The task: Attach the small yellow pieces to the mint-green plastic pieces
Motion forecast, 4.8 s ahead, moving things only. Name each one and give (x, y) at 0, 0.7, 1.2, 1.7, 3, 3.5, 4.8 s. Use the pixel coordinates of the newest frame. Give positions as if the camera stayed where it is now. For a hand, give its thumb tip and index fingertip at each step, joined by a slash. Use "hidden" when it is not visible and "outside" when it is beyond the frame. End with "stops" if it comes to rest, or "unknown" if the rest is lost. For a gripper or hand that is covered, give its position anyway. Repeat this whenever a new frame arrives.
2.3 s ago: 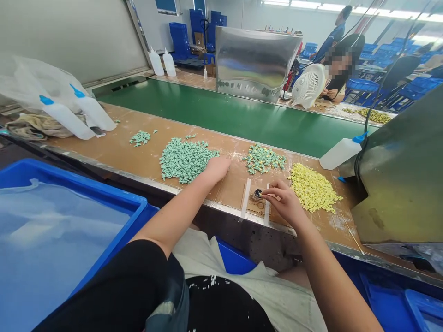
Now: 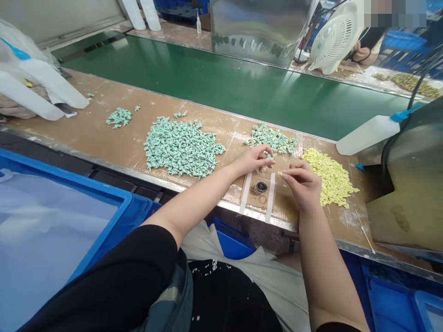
small yellow piece: (280, 173) (276, 167) (275, 169) (276, 170) (279, 162) (275, 164) hidden
mint-green plastic piece: (268, 157) (273, 165) (272, 168) (273, 170) hidden hidden hidden
left hand: (278, 163)/(273, 158) (277, 172)/(272, 173) (275, 174)/(268, 174) (283, 172)/(272, 178) (279, 163)/(277, 170) (281, 165)/(271, 169) (222, 154)/(224, 150)
right hand: (280, 174)/(279, 174) (277, 167)/(276, 167) (275, 170)/(278, 171) (273, 171)/(279, 162) (281, 165)/(279, 163) (278, 168)/(273, 168) (277, 176)/(272, 175)

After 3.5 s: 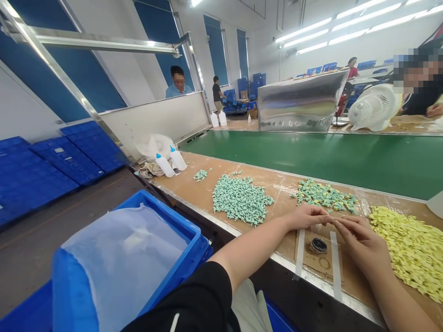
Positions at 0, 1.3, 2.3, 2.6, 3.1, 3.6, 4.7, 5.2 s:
small yellow piece: hidden (333, 229) (330, 228) (329, 227) (336, 241) (321, 245) (335, 212) (335, 213)
mint-green plastic piece: hidden hidden (308, 191) (306, 192) (315, 197) (323, 198) (331, 210) (332, 214)
left hand: (338, 220)/(328, 225) (272, 204)/(273, 201) (313, 194)/(309, 187) (312, 190)/(308, 190) (323, 194)/(316, 194) (329, 202)/(324, 198) (332, 214)/(334, 212) (331, 218)/(337, 219)
right hand: (335, 224)/(330, 223) (335, 232)/(331, 232) (332, 232)/(330, 231) (332, 233)/(333, 231) (334, 238)/(335, 240) (323, 247)/(320, 249) (338, 214)/(340, 215) (335, 216)/(336, 218)

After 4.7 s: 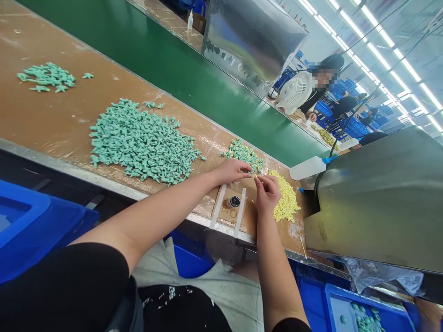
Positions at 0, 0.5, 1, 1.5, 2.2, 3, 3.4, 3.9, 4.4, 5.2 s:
small yellow piece: hidden hidden hidden hidden hidden (254, 172) (253, 173) (253, 177) (251, 179) (237, 202)
left hand: (251, 177)/(253, 175) (249, 180)/(252, 181) (251, 184)/(246, 186) (264, 189)/(246, 187) (242, 172)/(236, 171) (257, 173)/(252, 178) (259, 176)/(250, 177) (256, 178)/(249, 175) (254, 181)/(248, 177) (200, 161)/(202, 161)
right hand: (257, 178)/(256, 178) (254, 179)/(253, 181) (252, 180)/(252, 183) (244, 177)/(251, 165) (272, 192)/(268, 192) (257, 175)/(255, 174) (253, 176)/(251, 175) (255, 179)/(251, 177) (255, 182)/(251, 180) (240, 204)/(235, 204)

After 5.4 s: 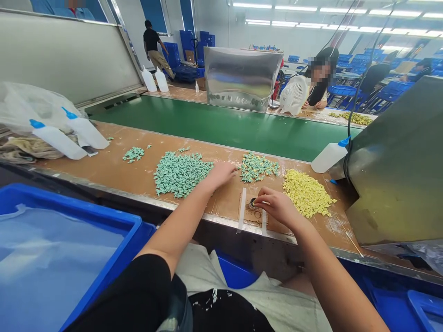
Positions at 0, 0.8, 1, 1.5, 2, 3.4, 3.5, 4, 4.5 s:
small yellow piece: (253, 202) (266, 180) (265, 181) (266, 182) hidden hidden hidden hidden hidden
mint-green plastic piece: (237, 168) (263, 180) (262, 181) (263, 181) (252, 172) hidden hidden hidden hidden
small yellow piece: hidden hidden hidden hidden hidden (261, 185) (261, 185) (256, 202) (261, 185)
left hand: (235, 174)/(237, 174) (265, 182)/(264, 187) (264, 183)/(263, 189) (266, 184)/(263, 190) (251, 172)/(252, 172) (264, 181)/(256, 193) (263, 182)/(256, 194) (223, 171)/(220, 169) (251, 169)/(251, 171)
right hand: (254, 202)/(253, 205) (267, 181)/(266, 181) (266, 183)/(264, 183) (266, 182)/(266, 186) (288, 188)/(287, 182) (263, 187)/(261, 187) (262, 188)/(260, 187) (256, 202)/(256, 206) (261, 188)/(261, 190)

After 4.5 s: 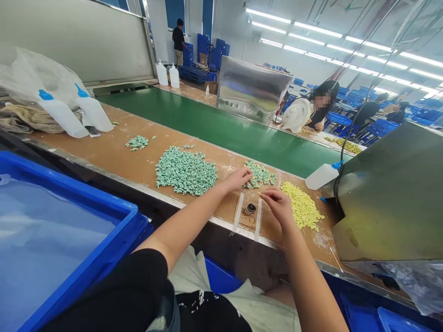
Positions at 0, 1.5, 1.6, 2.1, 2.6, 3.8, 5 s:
small yellow piece: (260, 193) (262, 190) (262, 190) (253, 181) (248, 180) hidden hidden
mint-green plastic piece: (249, 174) (260, 188) (261, 187) (251, 182) (246, 180) (256, 185) hidden
left hand: (251, 176)/(251, 179) (265, 186)/(261, 196) (266, 189)/(262, 195) (257, 175)/(253, 183) (253, 172)/(247, 181) (259, 186)/(255, 188) (263, 194)/(257, 197)
right hand: (259, 195)/(259, 197) (262, 191)/(261, 194) (262, 191)/(260, 192) (272, 193)/(272, 189) (276, 195)/(274, 195) (263, 195)/(261, 196) (262, 198)/(260, 198)

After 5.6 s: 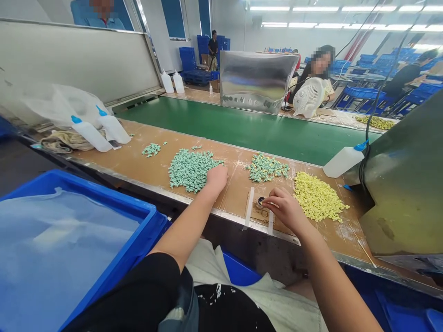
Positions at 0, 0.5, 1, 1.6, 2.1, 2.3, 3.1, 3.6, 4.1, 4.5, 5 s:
small yellow piece: (262, 202) (260, 201) (272, 180) (271, 180) (273, 181) (272, 180) (260, 176) (262, 176) hidden hidden hidden
mint-green plastic piece: hidden (255, 170) (269, 178) (268, 179) (270, 179) (270, 179) (259, 174) (261, 173) (261, 176) hidden hidden
left hand: (228, 177)/(226, 179) (257, 170)/(256, 172) (271, 173)/(271, 181) (273, 175)/(273, 183) (275, 177)/(276, 184) (275, 180)/(274, 184) (264, 165)/(263, 174) (264, 165)/(261, 174) (267, 178)/(263, 179) (264, 180)/(263, 177) (273, 184)/(270, 188)
right hand: (263, 202)/(262, 205) (261, 199)/(260, 203) (274, 182)/(273, 182) (272, 181)/(272, 181) (273, 181)/(273, 182) (273, 182)/(271, 180) (274, 184)/(270, 182) (271, 185)/(267, 184) (277, 188)/(275, 187) (294, 190)/(294, 194) (283, 189)/(283, 194)

